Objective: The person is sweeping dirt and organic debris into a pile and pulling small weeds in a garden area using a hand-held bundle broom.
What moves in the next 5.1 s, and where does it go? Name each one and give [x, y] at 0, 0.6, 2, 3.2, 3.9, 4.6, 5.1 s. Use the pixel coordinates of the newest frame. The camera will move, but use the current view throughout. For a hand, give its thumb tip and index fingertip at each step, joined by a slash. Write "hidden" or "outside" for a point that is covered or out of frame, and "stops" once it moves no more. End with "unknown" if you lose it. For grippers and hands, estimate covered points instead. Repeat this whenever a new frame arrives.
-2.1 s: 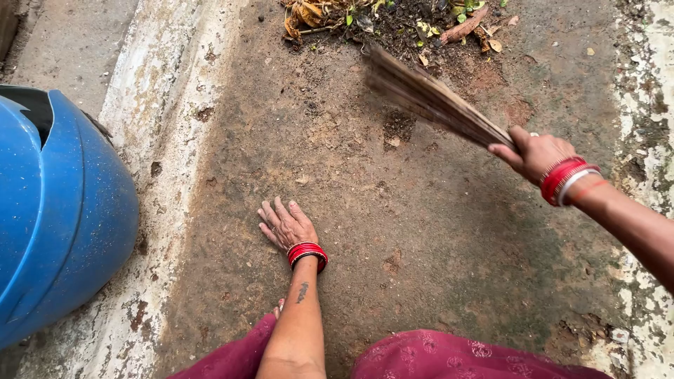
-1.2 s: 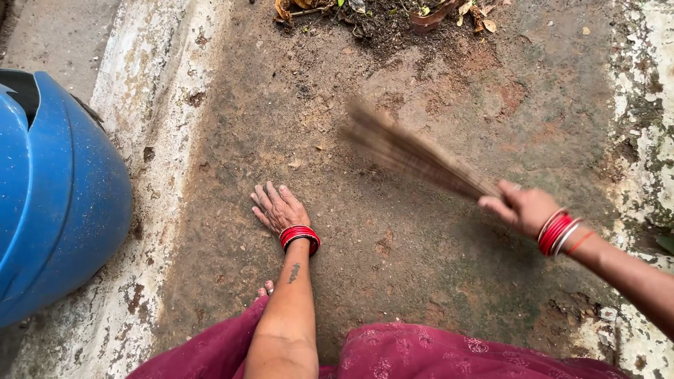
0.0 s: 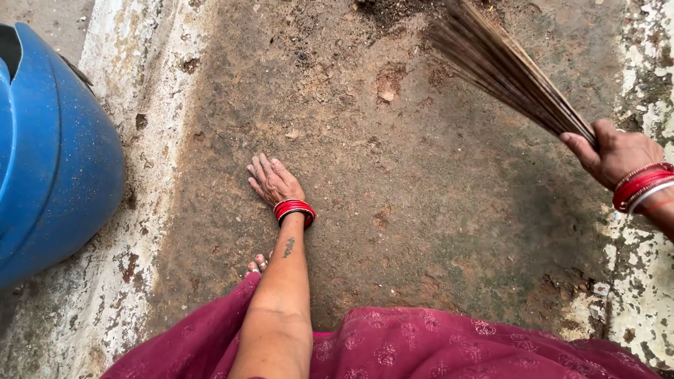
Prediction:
bundle stick broom: [516, 76] [490, 119] [359, 79] [225, 52] [256, 31] [357, 3] [402, 62]
left hand: [274, 161]/[260, 154] [276, 159]/[261, 153] outside/[261, 14] [271, 19]/[275, 24] [268, 105]/[245, 95] [268, 103]/[244, 93] [305, 91]/[275, 76]
right hand: [563, 144]/[598, 153] [547, 166]/[574, 166] [389, 131]/[418, 133] [285, 88]/[304, 86] [292, 43]/[314, 43] [402, 16]/[422, 17] [459, 57]/[477, 50]

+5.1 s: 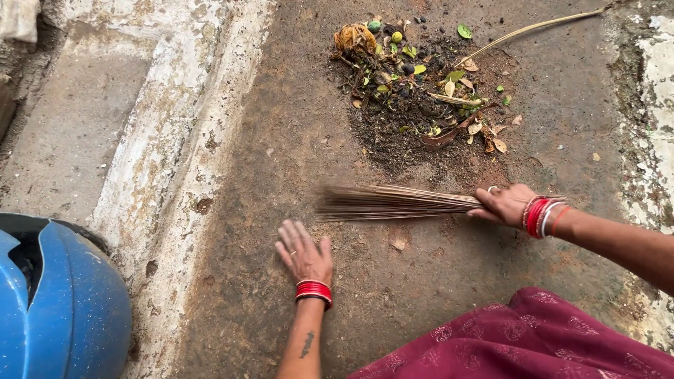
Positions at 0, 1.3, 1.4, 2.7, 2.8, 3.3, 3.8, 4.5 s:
bundle stick broom: [416, 202] [458, 101] [448, 93] [509, 45] [530, 14] [465, 158] [466, 164] [451, 213]
pile of leaves and dirt: [416, 89] [459, 60] [459, 57] [444, 0] outside outside stops
long pale plant stalk: [529, 28] [529, 28] [529, 28] outside [577, 5] stops
left hand: [323, 234]/[293, 220] [340, 223]/[318, 206] [340, 221]/[318, 205] [339, 223]/[319, 206] [338, 223]/[318, 206] [338, 223]/[317, 206] [339, 223]/[319, 207] [332, 223]/[313, 208]
right hand: [473, 207]/[489, 197] [495, 141]/[520, 144] [492, 132]/[520, 138] [544, 81]/[568, 91] [538, 52]/[561, 67] [520, 172]/[540, 164] [525, 190]/[545, 184] [522, 233]/[531, 218]

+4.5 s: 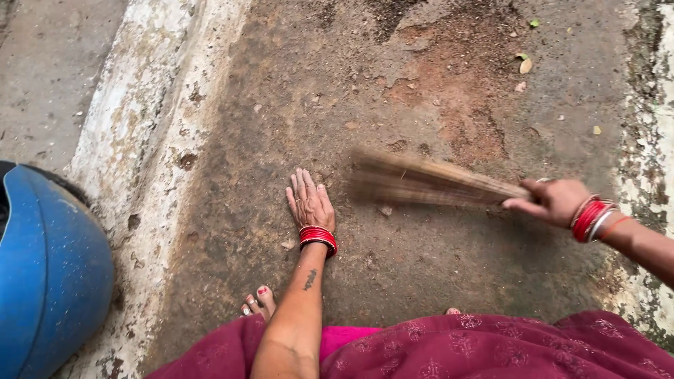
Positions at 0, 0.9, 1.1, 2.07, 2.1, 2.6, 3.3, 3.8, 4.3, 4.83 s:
bundle stick broom: [444, 183] [358, 142] [359, 123] [460, 20] [466, 7] [457, 64] [405, 36] [374, 39] [396, 156] [484, 211]
left hand: [322, 187]/[303, 171] [265, 197]/[244, 190] [267, 195]/[243, 189] [284, 191]/[255, 184] [285, 192]/[255, 185] [289, 190]/[260, 183] [284, 191]/[258, 183] [285, 191]/[259, 182] [275, 187]/[255, 181] [275, 123]/[270, 122]
right hand: [514, 207]/[525, 192] [411, 173]/[427, 167] [412, 137]/[433, 132] [489, 66]/[514, 73] [498, 57]/[525, 65] [510, 88]/[540, 91] [441, 98]/[460, 103] [405, 96]/[422, 103] [452, 199]/[468, 189] [553, 200]/[571, 191]

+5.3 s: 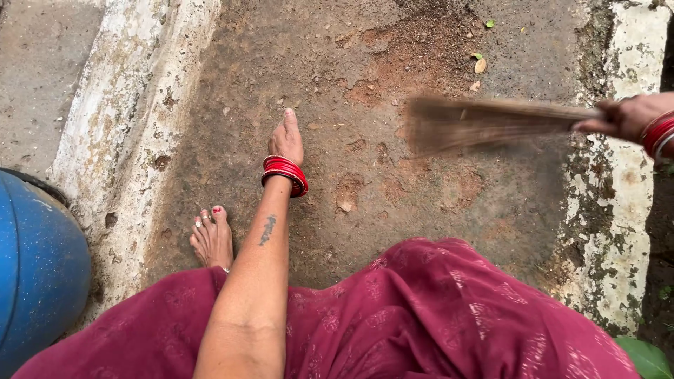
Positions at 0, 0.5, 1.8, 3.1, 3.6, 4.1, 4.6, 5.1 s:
bundle stick broom: [505, 120] [444, 98] [285, 14] outside [1, 101] [29, 41] outside outside
left hand: [286, 107]/[294, 130] [305, 72]/[316, 96] unknown
right hand: [573, 141]/[590, 129] [482, 138]/[506, 132] [310, 50]/[326, 72] [26, 128]/[52, 124] [35, 96]/[69, 102] [74, 50]/[100, 54] outside/[134, 8] outside

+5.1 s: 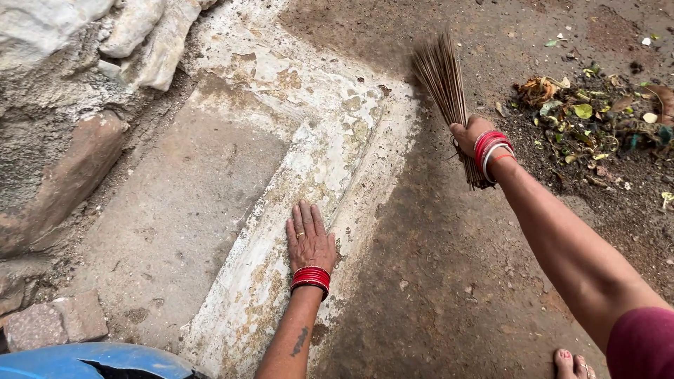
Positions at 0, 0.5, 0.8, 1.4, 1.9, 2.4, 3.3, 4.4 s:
bundle stick broom: [450, 95] [433, 157] [439, 232] [455, 176] [496, 234] [523, 161] outside outside
left hand: [334, 236]/[312, 205] [332, 238]/[311, 208] [321, 226]/[302, 203] [315, 227]/[303, 207] [323, 233]/[315, 208] [392, 197]/[377, 191] [638, 205]/[602, 204] [630, 218]/[618, 216]
right hand: [443, 131]/[456, 138] [462, 204]/[469, 205] [497, 263]/[502, 258] [515, 206]/[522, 209] [571, 260]/[577, 250] [568, 203]/[572, 207] outside [673, 243]/[632, 251]

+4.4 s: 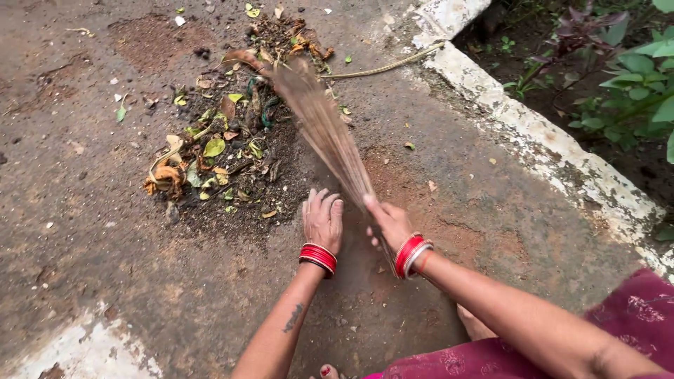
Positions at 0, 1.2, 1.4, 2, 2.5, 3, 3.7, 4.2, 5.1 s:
bundle stick broom: [337, 147] [260, 124] [293, 114] [282, 173] [258, 66] [250, 126] [317, 216] [330, 191] [276, 167]
pile of leaves and dirt: [232, 132] [199, 143] [192, 143] [192, 143] [184, 16] [202, 21] stops
long pale plant stalk: [381, 68] [254, 39] [266, 36] [195, 187] [218, 49] [239, 44] stops
left hand: [336, 202]/[332, 195] [300, 213]/[284, 190] [296, 213]/[284, 192] [225, 263]/[189, 271] [229, 261]/[196, 264] [222, 272]/[192, 278] [232, 270]/[195, 279] [233, 268]/[197, 275] [221, 276]/[188, 285]
right hand: [370, 199]/[365, 218] [288, 143]/[286, 174] [311, 145]/[317, 161] [337, 168]/[348, 150] [305, 100]/[327, 111] [312, 162]/[328, 172] [373, 195]/[379, 184] [386, 171]/[391, 162] [341, 170]/[355, 167]

